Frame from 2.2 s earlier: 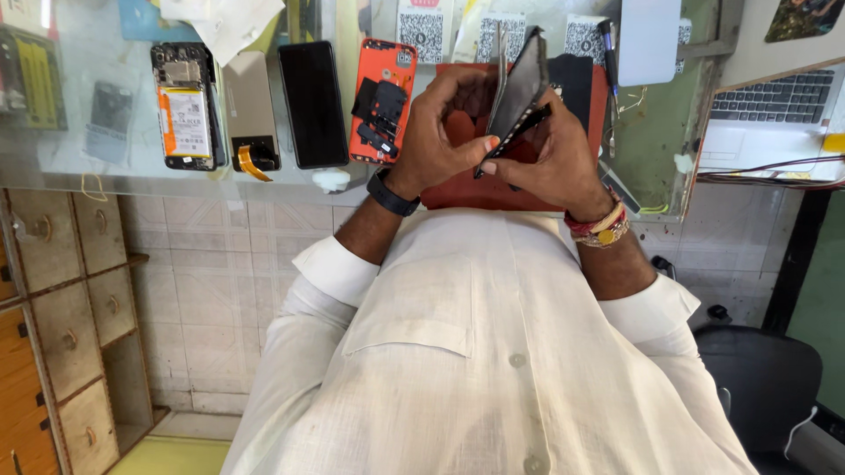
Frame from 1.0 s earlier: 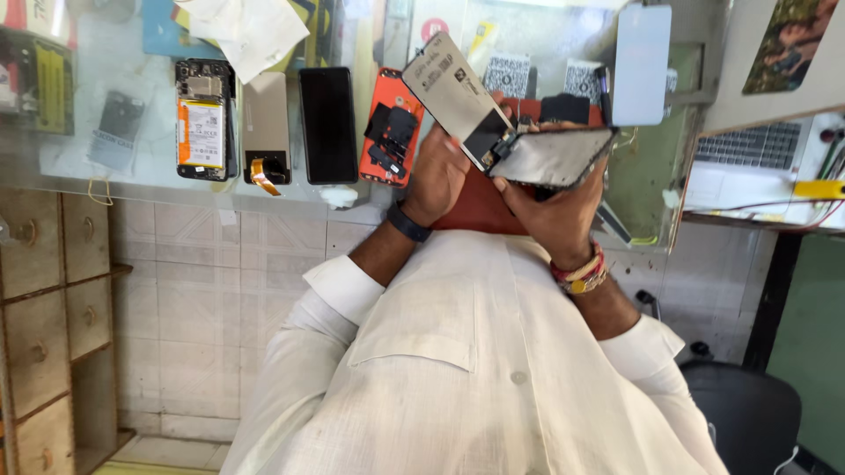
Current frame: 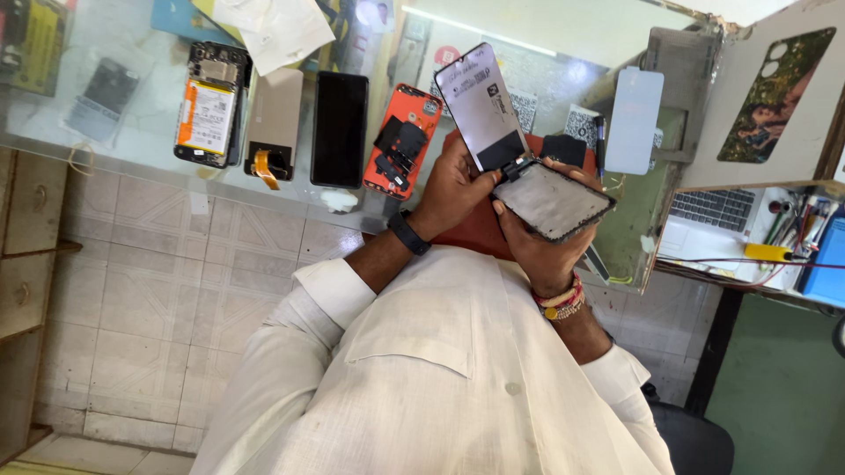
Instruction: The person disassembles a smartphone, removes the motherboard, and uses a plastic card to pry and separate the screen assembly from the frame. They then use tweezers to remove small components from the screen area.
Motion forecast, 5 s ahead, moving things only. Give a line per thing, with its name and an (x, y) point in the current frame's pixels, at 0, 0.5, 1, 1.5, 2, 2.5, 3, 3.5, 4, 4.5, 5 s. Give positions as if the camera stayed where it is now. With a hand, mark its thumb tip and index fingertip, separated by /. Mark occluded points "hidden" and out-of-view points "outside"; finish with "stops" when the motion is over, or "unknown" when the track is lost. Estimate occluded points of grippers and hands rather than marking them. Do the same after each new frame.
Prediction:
phone chassis with grey plate and battery: (552, 201) (550, 207) (549, 214) (562, 224) (559, 232) (578, 231) (572, 230) (582, 214) (644, 209) (662, 199) (604, 147)
silver-backed display panel: (481, 108) (483, 107) (480, 108) (468, 119) (464, 123) (477, 125) (472, 122) (478, 90) (494, 83) (513, 48) (524, 92)
left hand: (496, 174)/(495, 139) (503, 175)/(496, 135) (506, 165)/(493, 140) (501, 146)/(504, 124) (484, 128)/(512, 127) (488, 126)/(520, 130) (480, 126)/(514, 130) (484, 88)/(506, 99) (505, 67)/(497, 70) (507, 57)/(490, 37) (551, 127)/(543, 116)
right hand: (495, 205)/(568, 170) (495, 209)/(568, 179) (496, 211)/(571, 186) (505, 222)/(574, 185) (503, 230)/(576, 187) (517, 231)/(585, 187) (513, 232)/(577, 187) (535, 238)/(598, 171) (650, 239)/(633, 179) (676, 233)/(645, 174) (654, 177)/(592, 149)

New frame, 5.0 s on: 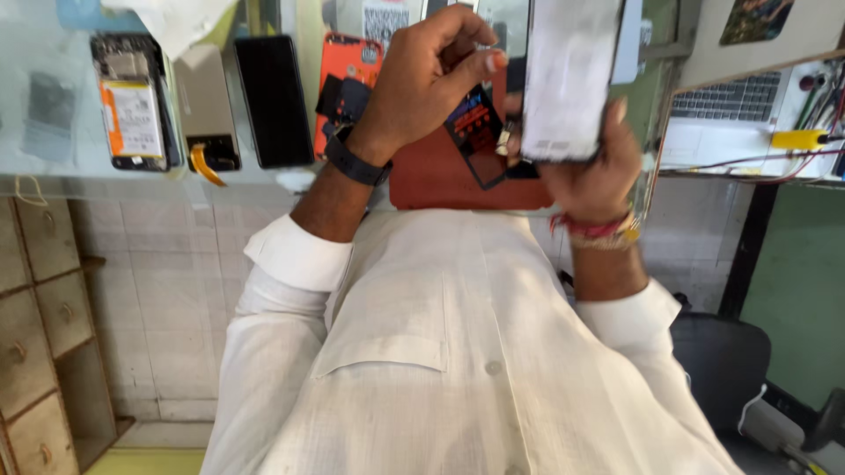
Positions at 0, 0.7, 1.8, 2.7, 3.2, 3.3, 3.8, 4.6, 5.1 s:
phone chassis with grey plate and battery: (570, 73) (640, 15) (447, 140) (424, 111) (421, 144) (415, 151) (411, 148) (414, 150) (408, 156)
left hand: (502, 60)/(492, 48) (491, 91)/(516, 97) (431, 114)/(421, 91) (378, 93)/(372, 79) (403, 93)/(413, 64) (393, 96)/(415, 70) (388, 94)/(415, 85) (383, 89)/(428, 73) (374, 91)/(416, 75)
right hand: (632, 98)/(557, 77) (727, 17)/outside (510, 145)/(507, 130) (512, 168)/(511, 169) (504, 163)/(506, 163) (504, 164)/(503, 158) (472, 186)/(477, 177) (459, 193)/(460, 190) (458, 195)/(458, 186)

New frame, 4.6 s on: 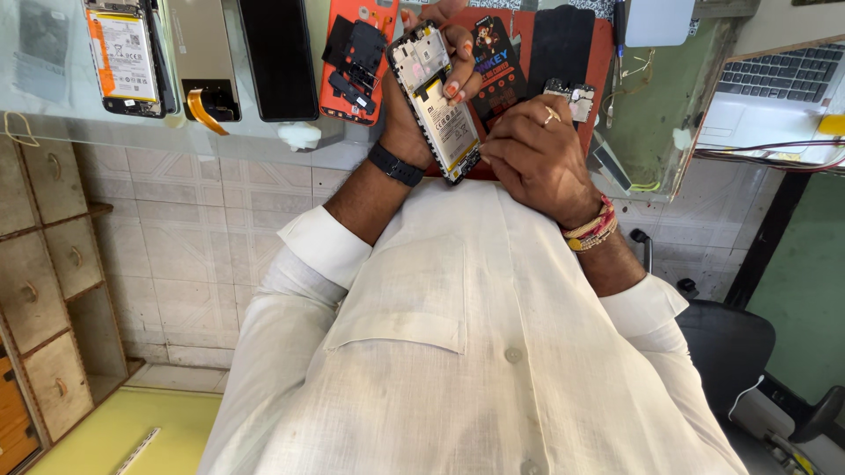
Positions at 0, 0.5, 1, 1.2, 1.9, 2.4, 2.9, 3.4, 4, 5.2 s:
phone chassis with grey plate and battery: (434, 102) (428, 108) (430, 108) (432, 106) (427, 110) (434, 111) (333, 92) (403, 125) (378, 94) (415, 100)
left hand: (402, 25)/(457, 5) (391, 26)/(442, 7) (397, 28)/(447, 5) (400, 30)/(448, 10) (401, 29)/(449, 19) (407, 30)/(452, 27) (274, 22)/(312, 25) (374, 18)/(408, 57) (328, 6)/(361, 20) (399, 79)/(376, 55)
right hand: (483, 155)/(485, 152) (482, 158)/(484, 147) (484, 156)/(483, 151) (486, 159)/(484, 150) (479, 169)/(471, 155) (478, 171)/(478, 155) (540, 115)/(570, 82) (481, 159)/(496, 85) (492, 107)/(516, 45) (581, 94)/(608, 92)

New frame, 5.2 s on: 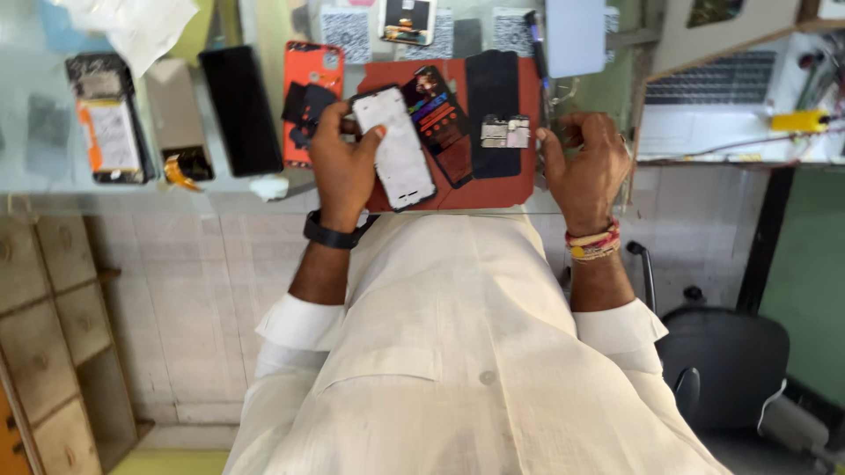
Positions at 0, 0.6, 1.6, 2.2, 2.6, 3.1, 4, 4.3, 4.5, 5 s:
phone chassis with grey plate and battery: (393, 146) (503, 163) stops
small blue wrapper: hidden hidden (537, 241) (519, 229) stops
left hand: (381, 129)/(360, 110) (391, 188)/(369, 177) (511, 229)/(524, 224) (545, 272)/(537, 252) (547, 261)/(524, 253) (519, 282)/(503, 283) (518, 290)/(511, 279) (519, 290)/(512, 278) (521, 286)/(513, 277) (530, 289)/(521, 285)
right hand: (543, 130)/(567, 127) (533, 125)/(545, 120) (600, 279)/(606, 280) (620, 293)/(625, 293) (718, 238)/(734, 242) (825, 181)/(830, 177) outside outside outside outside

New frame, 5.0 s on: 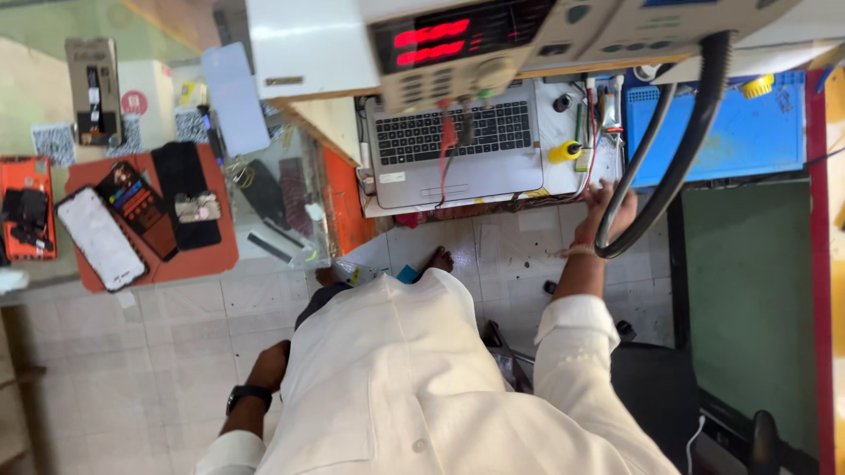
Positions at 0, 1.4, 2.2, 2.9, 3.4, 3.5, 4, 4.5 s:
plain black phone-shaped sheet: (186, 194) (186, 194) (186, 194) (186, 194) (186, 194) (186, 194) (208, 204) (110, 186)
metal tweezers: hidden (149, 222) (160, 226) (205, 245) (206, 228) (210, 233) (177, 145) (116, 141)
left hand: (299, 346)/(299, 343) (118, 322)/(119, 320) (67, 275)/(39, 269) (113, 280)/(93, 265) (125, 280)/(95, 259) (120, 264)/(86, 242) (174, 205)/(129, 166) (160, 195)/(123, 165)
right hand: (608, 183)/(619, 176) (183, 224)/(156, 206) (174, 217)/(166, 195) (200, 229)/(194, 212) (201, 217)/(194, 195) (204, 221)/(200, 202) (199, 179)/(186, 144) (105, 149)/(107, 132)

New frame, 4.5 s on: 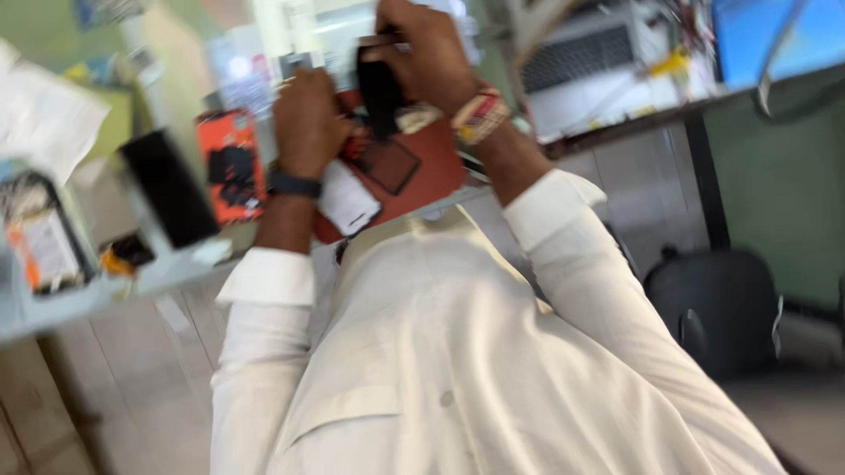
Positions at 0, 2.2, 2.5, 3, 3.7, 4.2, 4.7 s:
phone chassis with grey plate and battery: (346, 197) (346, 197) (346, 197) (346, 197) (346, 197) (346, 197) (309, 151)
plain black phone-shaped sheet: (379, 90) (433, 120) (387, 125) (424, 43) outside stops
metal tweezers: (383, 41) (520, 141) (490, 149) (443, 162) (382, 179) (392, 167) (374, 166)
right hand: (366, 54)/(380, 30) (485, 124)/(486, 106) (452, 107)/(447, 125) (459, 69)/(468, 62) (397, 171)/(379, 157) (403, 160)/(401, 152) (333, 223)/(346, 152)

